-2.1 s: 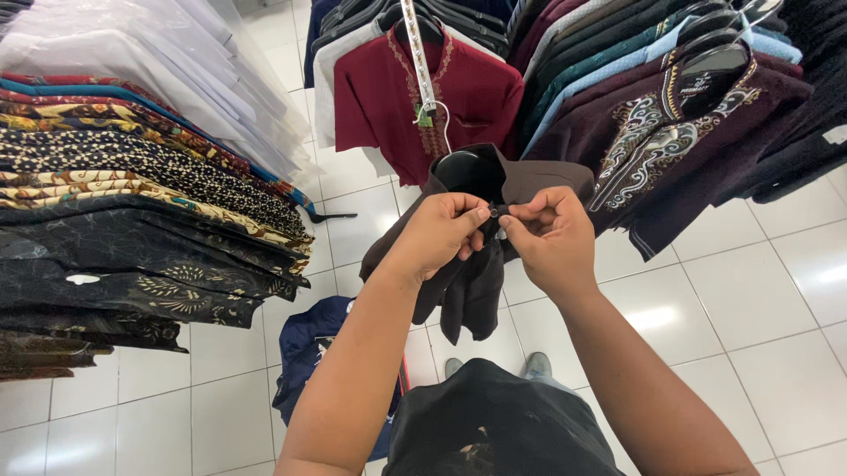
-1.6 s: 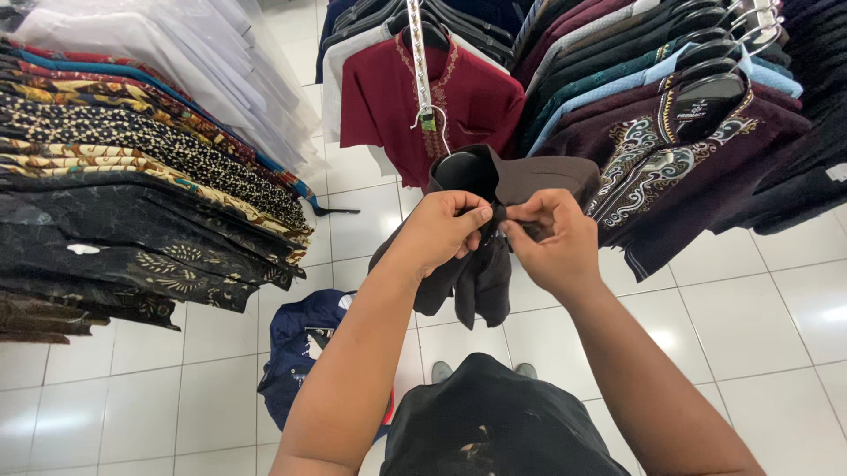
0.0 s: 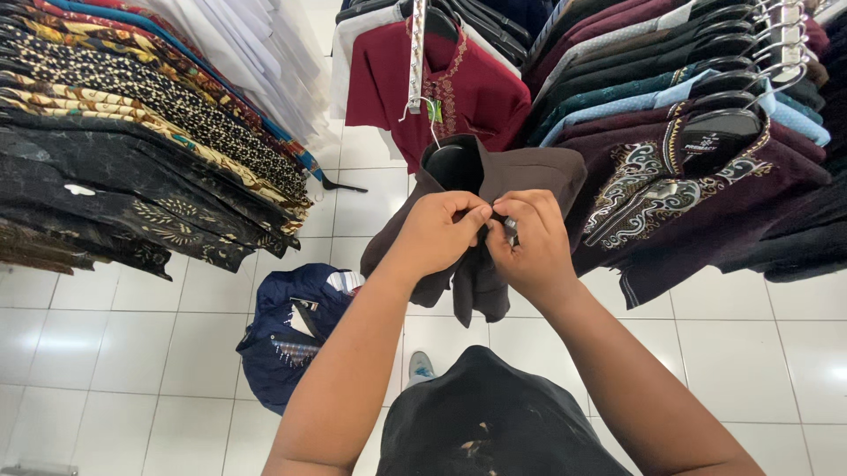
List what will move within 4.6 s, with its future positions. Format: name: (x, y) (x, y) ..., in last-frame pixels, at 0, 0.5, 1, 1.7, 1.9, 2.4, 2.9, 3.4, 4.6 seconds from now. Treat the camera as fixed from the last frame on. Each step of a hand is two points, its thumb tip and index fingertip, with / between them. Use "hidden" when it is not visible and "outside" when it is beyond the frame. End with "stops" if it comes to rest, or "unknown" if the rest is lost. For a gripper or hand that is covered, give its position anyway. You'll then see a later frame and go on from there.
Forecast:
dark brown shirt on hanger: (476, 249) (481, 246) (477, 248) (472, 258) (463, 259) (434, 195) (448, 189) (457, 233) (450, 312)
left hand: (483, 214)/(492, 221) (483, 205)/(492, 212) (478, 207)/(488, 213) (478, 229)/(483, 235) (477, 235)/(481, 232) (360, 178)/(351, 138) (366, 189)/(362, 188) (440, 296)/(457, 317) (395, 402)/(396, 406)
right hand: (496, 219)/(496, 213) (493, 215)/(499, 207) (492, 216)/(489, 214) (486, 244)/(494, 218) (484, 247)/(490, 217) (508, 208)/(521, 173) (481, 222)/(489, 217) (472, 296)/(462, 294) (528, 382)/(517, 406)

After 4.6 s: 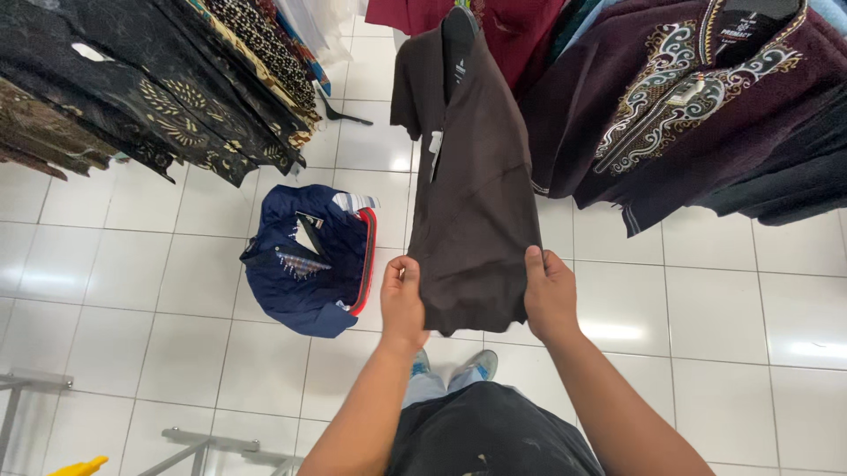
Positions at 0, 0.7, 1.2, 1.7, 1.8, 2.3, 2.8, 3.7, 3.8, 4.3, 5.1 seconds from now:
dark brown shirt on hanger: (472, 185) (480, 176) (478, 112) (482, 83) (483, 80) (462, 112) (450, 158) (465, 174) (458, 167) (434, 172) (442, 78)
left hand: (414, 266)/(414, 270) (437, 273)/(429, 267) (406, 265)/(409, 259) (361, 58)/(328, 28) (355, 54)/(342, 40) (372, 194)/(390, 187) (412, 247)/(434, 225) (422, 225)/(440, 243) (393, 212)/(411, 224) (395, 227)/(385, 212) (377, 190)/(378, 191)
right hand: (540, 257)/(527, 281) (551, 229)/(546, 252) (566, 179)/(568, 177) (531, 101)/(548, 80) (532, 98)/(550, 73) (508, 141)/(510, 142) (500, 227)/(473, 215) (521, 255)/(514, 262) (545, 241)/(537, 273) (466, 278)/(467, 284) (526, 209)/(518, 209)

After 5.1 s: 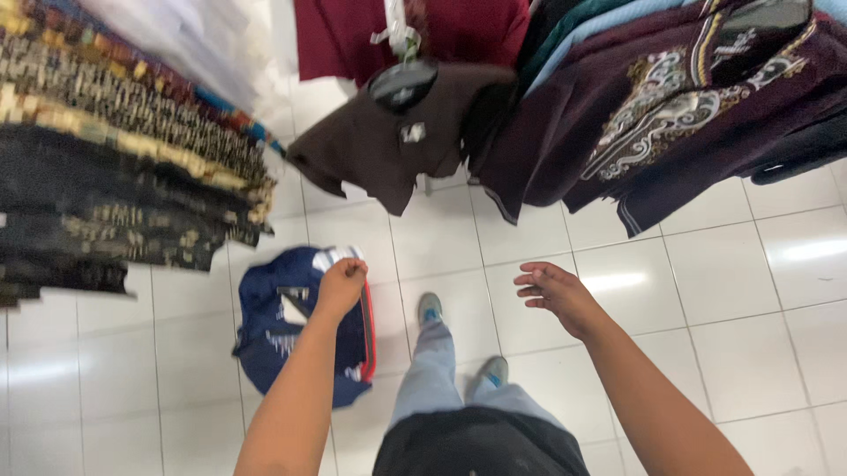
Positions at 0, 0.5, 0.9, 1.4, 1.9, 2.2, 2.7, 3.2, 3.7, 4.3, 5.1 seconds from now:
dark brown shirt on hanger: (404, 132) (415, 139) (412, 162) (413, 153) (411, 184) (421, 239) (450, 332) (456, 374) (431, 427) (415, 443) (481, 385)
left hand: (363, 271)/(364, 270) (345, 167)/(336, 165) (320, 158)/(316, 152) (341, 157)/(327, 170) (335, 250)/(341, 262) (370, 340)/(358, 330) (343, 421)/(340, 410) (306, 449)/(308, 438) outside/(249, 425) outside/(228, 467) outside/(262, 429)
right hand: (534, 276)/(524, 272) (475, 173)/(474, 164) (493, 161)/(492, 161) (497, 162)/(499, 164) (504, 214)/(499, 228) (514, 319)/(506, 306) (590, 395)/(587, 378) (655, 412)/(641, 392) outside/(678, 437) outside/(735, 475) (775, 413)/(762, 416)

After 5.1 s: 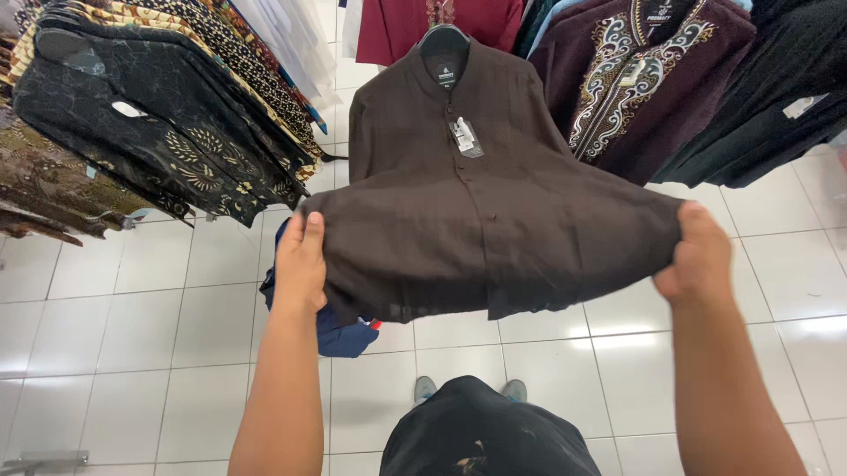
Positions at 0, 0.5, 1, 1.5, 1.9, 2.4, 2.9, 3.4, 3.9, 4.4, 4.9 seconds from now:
dark brown shirt on hanger: (476, 192) (515, 180) (481, 191) (450, 146) (447, 86) (450, 83) (439, 112) (448, 77) (444, 92) (444, 96) (437, 98)
left hand: (318, 219)/(319, 211) (358, 222)/(328, 195) (384, 261)/(384, 252) (421, 236)/(423, 228) (363, 94)/(350, 73) (340, 105)/(337, 98) (358, 166)/(354, 168) (400, 71)/(387, 46) (430, 83)/(409, 65) (415, 83)/(407, 60) (417, 70)/(408, 67)
right hand: (683, 208)/(675, 214) (730, 178)/(726, 182) (623, 231)/(622, 231) (524, 200)/(537, 197) (511, 93)/(530, 65) (528, 95)/(539, 89) (524, 148)/(530, 141) (511, 77)/(518, 52) (455, 69)/(478, 59) (474, 89)/(485, 78) (466, 80)/(473, 77)

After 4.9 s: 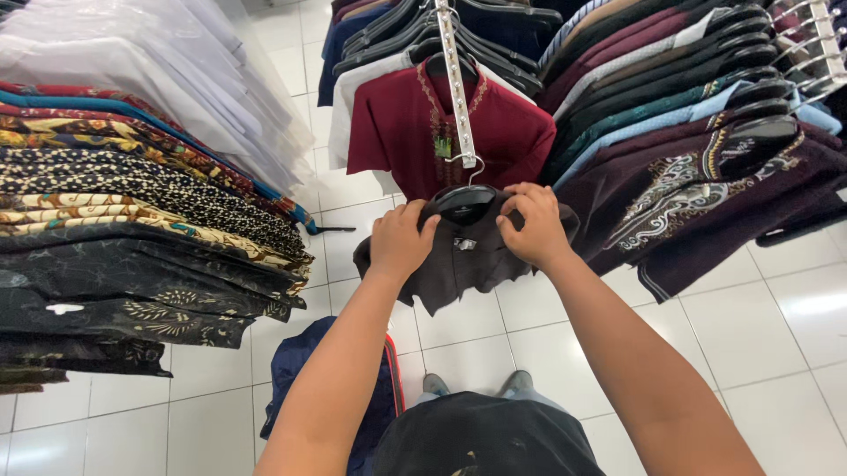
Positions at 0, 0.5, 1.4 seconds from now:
dark brown shirt on hanger: (466, 251) (459, 237) (442, 174)
left hand: (439, 224)/(423, 211) (376, 405)/(380, 395) (380, 294)/(376, 292)
right hand: (499, 224)/(507, 220) (492, 175)/(489, 166) (475, 44)/(470, 45)

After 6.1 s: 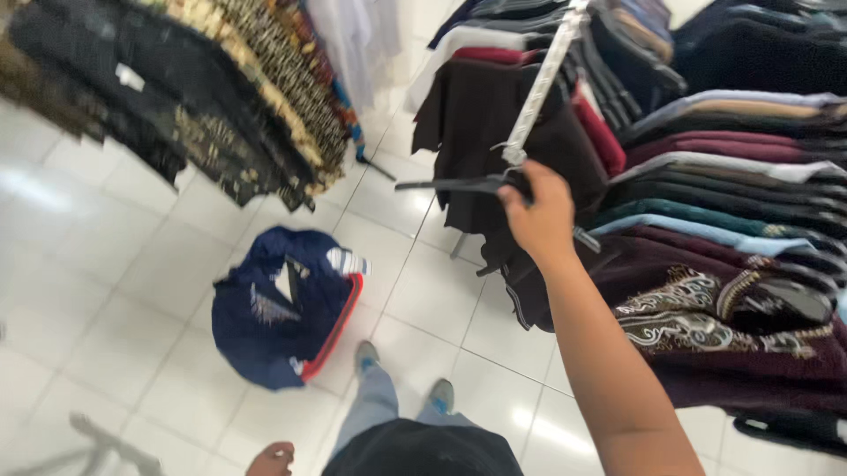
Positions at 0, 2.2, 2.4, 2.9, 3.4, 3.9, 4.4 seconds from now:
navy embroidered shirt: (278, 307) (267, 264) (260, 265) (321, 311) (472, 300) (488, 276) (395, 232)
black plastic hanger: (510, 185) hidden (522, 170) (522, 170) (522, 170) (522, 170) (527, 191)
left hand: (286, 461)/(295, 457) (241, 281)/(246, 281) (240, 273)/(249, 271) (334, 292)/(322, 307) (423, 232)/(399, 239) (436, 216)/(453, 218) (377, 190)/(384, 202)
right hand: (507, 197)/(524, 169) (505, 429)/(493, 424) (496, 427)/(498, 426) (475, 322)/(479, 304) (536, 286)/(532, 262) (542, 254)/(563, 284) (527, 199)/(546, 178)

